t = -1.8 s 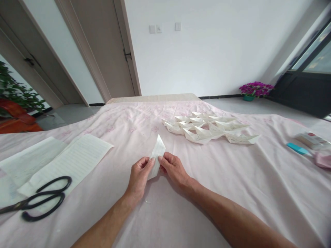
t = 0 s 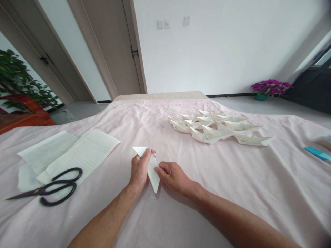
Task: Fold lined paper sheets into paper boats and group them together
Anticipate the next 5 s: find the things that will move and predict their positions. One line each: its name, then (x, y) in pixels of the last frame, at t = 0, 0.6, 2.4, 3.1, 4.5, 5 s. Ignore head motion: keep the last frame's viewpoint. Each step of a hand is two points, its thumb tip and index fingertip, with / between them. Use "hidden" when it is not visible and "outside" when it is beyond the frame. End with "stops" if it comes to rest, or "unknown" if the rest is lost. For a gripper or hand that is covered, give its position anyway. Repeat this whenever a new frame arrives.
folded lined paper boat: (151, 167) (151, 157) (161, 165) (163, 165) (158, 155) (160, 155)
left hand: (149, 149)/(152, 153) (148, 150)/(149, 147) (158, 165)/(159, 155) (161, 166)/(164, 154) (146, 149)/(148, 147) (144, 148)/(147, 146)
right hand: (158, 170)/(165, 178) (162, 168)/(158, 153) (168, 160)/(167, 161) (168, 160)/(168, 161) (170, 150)/(170, 147) (177, 160)/(173, 157)

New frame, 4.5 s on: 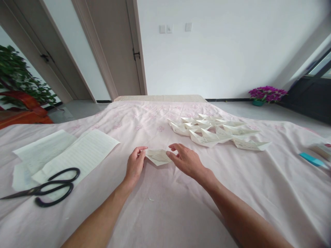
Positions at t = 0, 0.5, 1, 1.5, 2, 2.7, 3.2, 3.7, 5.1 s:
folded lined paper boat: (158, 157) (160, 157) (159, 156) (180, 121) (174, 118) stops
left hand: (145, 151)/(147, 149) (143, 150)/(146, 148) (145, 156)/(146, 151) (143, 155)/(145, 150) (144, 155)/(146, 151) (144, 156)/(147, 152) (145, 156)/(149, 153) (143, 157)/(148, 153) (148, 159)/(153, 159)
right hand: (169, 153)/(170, 149) (176, 162)/(172, 159) (180, 156)/(176, 159) (195, 125)/(191, 125) (182, 114)/(179, 114) (182, 117)/(179, 117) (184, 118)/(179, 117) (177, 148)/(170, 149) (188, 162)/(182, 159)

